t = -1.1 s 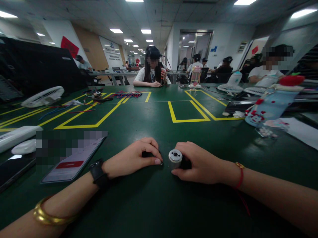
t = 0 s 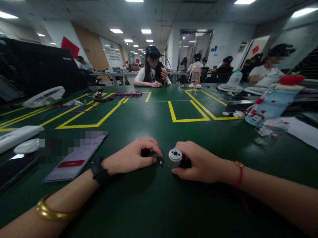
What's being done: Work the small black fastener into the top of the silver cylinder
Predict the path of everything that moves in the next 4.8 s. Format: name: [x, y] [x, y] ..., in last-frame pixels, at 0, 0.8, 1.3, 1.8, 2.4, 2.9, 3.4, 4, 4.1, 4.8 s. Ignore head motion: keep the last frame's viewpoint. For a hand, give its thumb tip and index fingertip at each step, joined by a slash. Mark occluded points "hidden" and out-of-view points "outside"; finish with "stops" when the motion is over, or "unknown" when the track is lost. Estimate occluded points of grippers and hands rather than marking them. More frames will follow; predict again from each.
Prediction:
small black fastener: [161, 163] [167, 151] [175, 149] [174, 152] [174, 152] [174, 152] [174, 152] [177, 151] [177, 151] [164, 144]
left hand: [157, 160]/[163, 158] [166, 151]/[170, 150] [171, 148]/[178, 144] [169, 147]/[175, 144] [157, 138]/[160, 136] [157, 139]/[161, 137] [163, 143]/[169, 142] [175, 150]/[179, 150] [175, 150]/[178, 151] [164, 145]/[166, 147]

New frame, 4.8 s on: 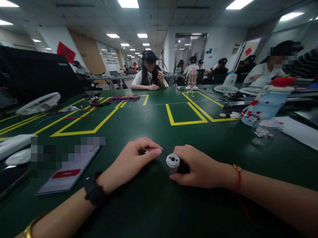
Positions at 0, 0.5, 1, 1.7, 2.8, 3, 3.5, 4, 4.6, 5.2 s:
small black fastener: [162, 150] [161, 169] [160, 170] [160, 170] [161, 169] [163, 152] [173, 155] stops
left hand: [162, 151]/[164, 152] [161, 170]/[165, 169] [157, 151]/[161, 154] [158, 153]/[158, 158] [161, 170]/[162, 167] [162, 154]/[165, 153] [170, 155]/[177, 153] [157, 155]/[165, 152] [154, 155]/[160, 151] [167, 157]/[174, 150]

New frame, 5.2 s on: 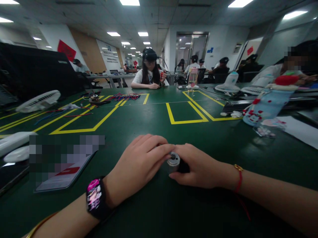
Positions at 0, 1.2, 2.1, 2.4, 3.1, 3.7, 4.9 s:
small black fastener: [173, 155] [160, 163] [159, 169] stops
left hand: [166, 156]/[174, 149] [156, 162]/[161, 165] [156, 157]/[160, 159] [152, 149]/[152, 153] [152, 150]/[152, 154] [154, 162]/[155, 160] [160, 168]/[161, 167]

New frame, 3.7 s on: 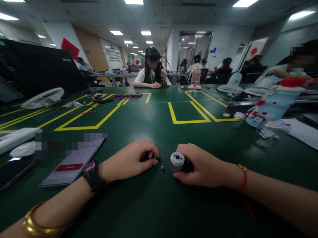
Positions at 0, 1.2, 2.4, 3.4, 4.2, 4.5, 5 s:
small black fastener: [162, 167] [164, 166] [178, 154] stops
left hand: [157, 160]/[158, 158] [164, 166]/[165, 166] [174, 153]/[183, 152] [163, 147]/[164, 148] [164, 148]/[167, 148] [172, 151]/[177, 154] [176, 153]/[180, 157]

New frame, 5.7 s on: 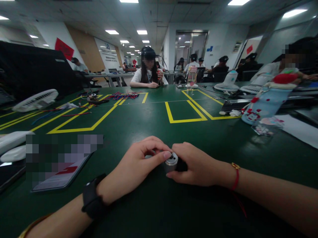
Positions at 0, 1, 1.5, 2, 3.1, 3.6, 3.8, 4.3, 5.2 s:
small black fastener: [171, 155] [159, 165] [159, 167] stops
left hand: [170, 153]/[172, 156] [159, 163]/[161, 165] [158, 166]/[160, 168] [157, 166]/[161, 168] [150, 140]/[154, 143] [152, 143]/[155, 146] [153, 145]/[156, 147] [153, 150]/[157, 151] [158, 173]/[160, 162]

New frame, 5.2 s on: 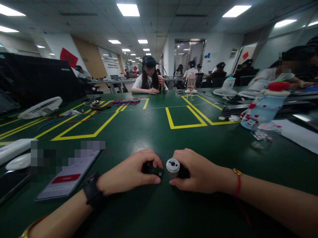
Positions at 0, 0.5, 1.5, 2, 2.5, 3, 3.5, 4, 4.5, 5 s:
small black fastener: [160, 174] [161, 174] [173, 162] [173, 163] [173, 163] [173, 163] [173, 163] [173, 163] [173, 162] [161, 159]
left hand: [161, 180]/[162, 169] [161, 175]/[162, 174] [170, 161]/[177, 159] [160, 153]/[164, 153] [157, 151]/[161, 150] [156, 152]/[161, 149] [160, 154]/[164, 152] [168, 159]/[175, 159] [172, 161]/[176, 163] [161, 158]/[165, 161]

